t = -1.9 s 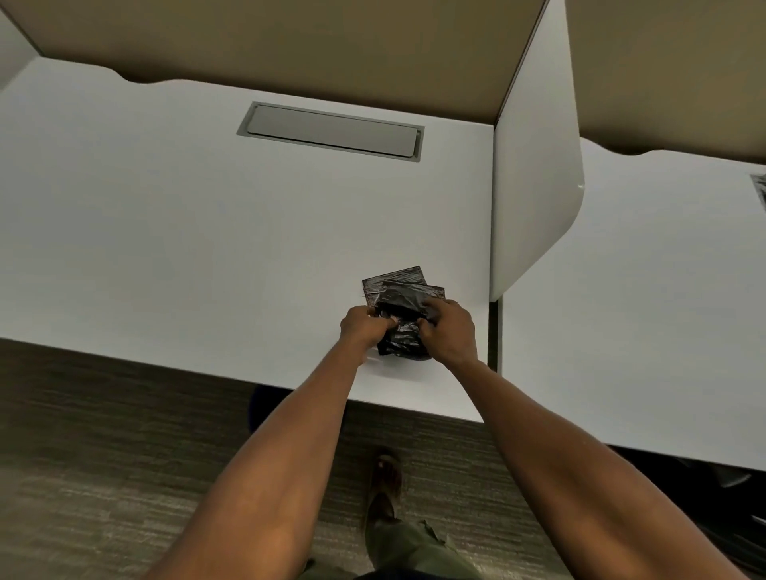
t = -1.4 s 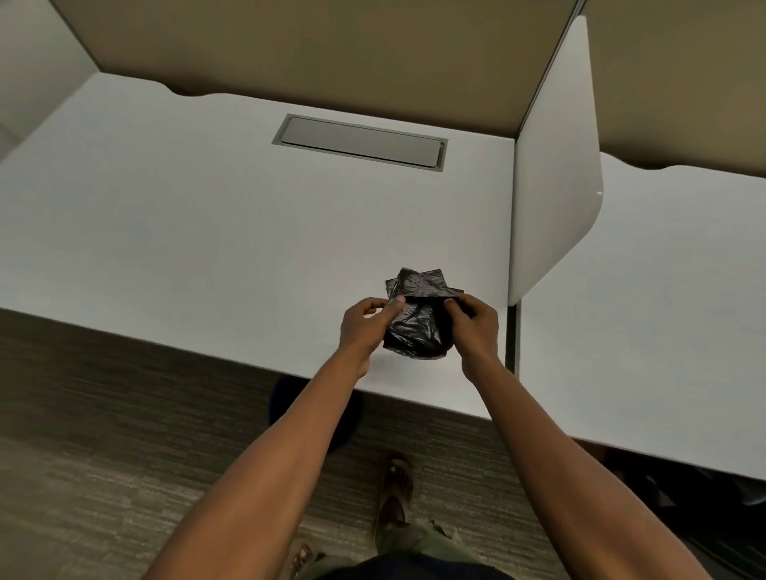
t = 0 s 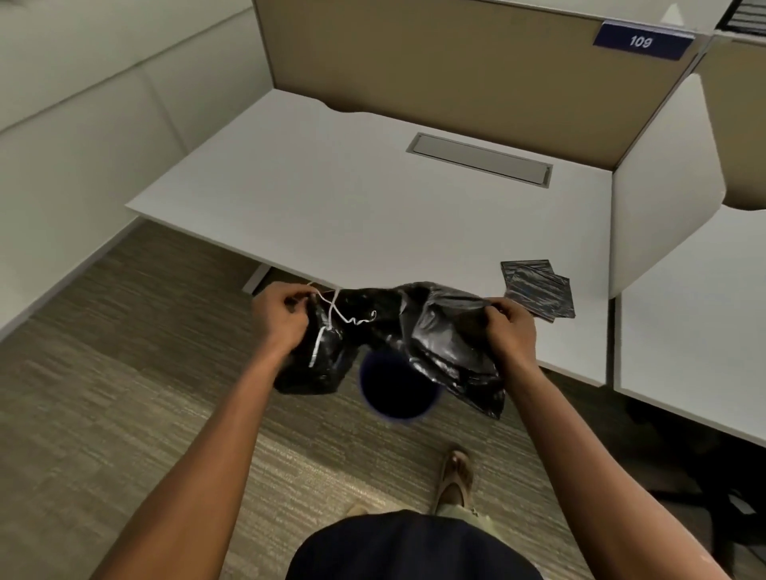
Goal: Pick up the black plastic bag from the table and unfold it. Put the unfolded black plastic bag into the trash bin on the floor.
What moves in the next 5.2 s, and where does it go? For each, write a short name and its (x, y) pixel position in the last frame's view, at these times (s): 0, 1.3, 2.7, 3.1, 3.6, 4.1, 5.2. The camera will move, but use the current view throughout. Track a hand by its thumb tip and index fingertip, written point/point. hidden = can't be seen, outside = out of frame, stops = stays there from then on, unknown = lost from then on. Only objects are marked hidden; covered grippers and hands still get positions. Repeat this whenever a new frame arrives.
black plastic bag: (401, 329) (406, 402) (392, 368) (397, 406) (391, 370) (390, 368) (394, 373)
left hand: (306, 304)/(315, 292) (319, 430)/(346, 411) (362, 376)/(343, 357) (358, 403)/(339, 387) (358, 365)/(343, 353) (356, 364)/(357, 347) (351, 368)/(361, 370)
right hand: (486, 311)/(472, 308) (485, 350)/(474, 348) (440, 381)/(441, 370) (444, 391)/(438, 407) (435, 343)/(435, 355) (429, 348)/(420, 348) (434, 348)/(433, 355)

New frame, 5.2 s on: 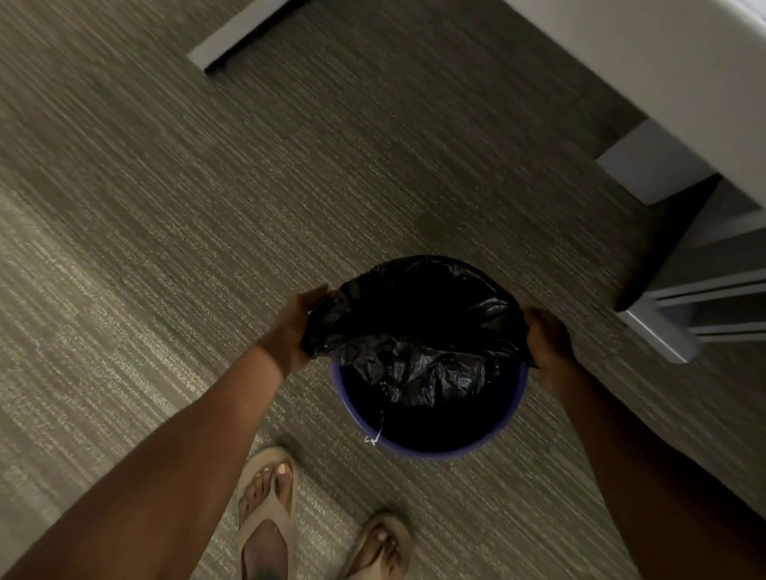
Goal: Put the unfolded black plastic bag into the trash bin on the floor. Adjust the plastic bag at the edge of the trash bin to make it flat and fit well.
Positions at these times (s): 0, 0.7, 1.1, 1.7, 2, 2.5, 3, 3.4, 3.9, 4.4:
black plastic bag: (421, 332) (425, 338) (427, 349) stops
left hand: (332, 291)/(353, 302) (356, 399)/(367, 369) (352, 456)/(382, 419) (372, 484)/(375, 469) (381, 413)/(337, 381) (338, 357)/(315, 339) (335, 328)/(334, 326) (342, 351)/(352, 346) (363, 424)/(344, 391) (356, 405)/(353, 396)
right hand: (525, 307)/(511, 319) (502, 392)/(498, 382) (518, 430)/(515, 418) (524, 440)/(518, 423) (515, 409)/(508, 400) (550, 373)/(559, 373) (532, 334)/(521, 344) (525, 351)/(518, 355) (468, 433)/(494, 421) (489, 425)/(492, 412)

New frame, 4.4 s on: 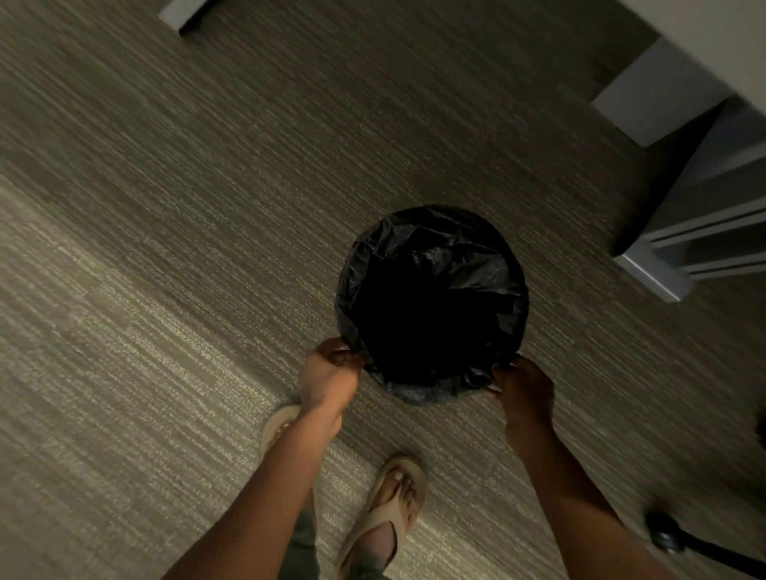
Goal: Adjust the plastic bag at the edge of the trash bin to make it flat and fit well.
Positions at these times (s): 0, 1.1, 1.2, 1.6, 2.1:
black plastic bag: (432, 304) (270, 137) (268, 142) (264, 137) (222, 109)
round blue trash bin: (432, 306) (269, 140) (267, 145) (264, 141) (224, 116)
left hand: (366, 355)/(362, 347) (207, 196)/(209, 193) (204, 199)/(208, 197) (200, 178)/(169, 183) (244, 177)/(164, 71)
right hand: (492, 365)/(494, 354) (340, 186)/(342, 182) (337, 188)/(338, 183) (352, 163)/(366, 168) (281, 131)/(337, 59)

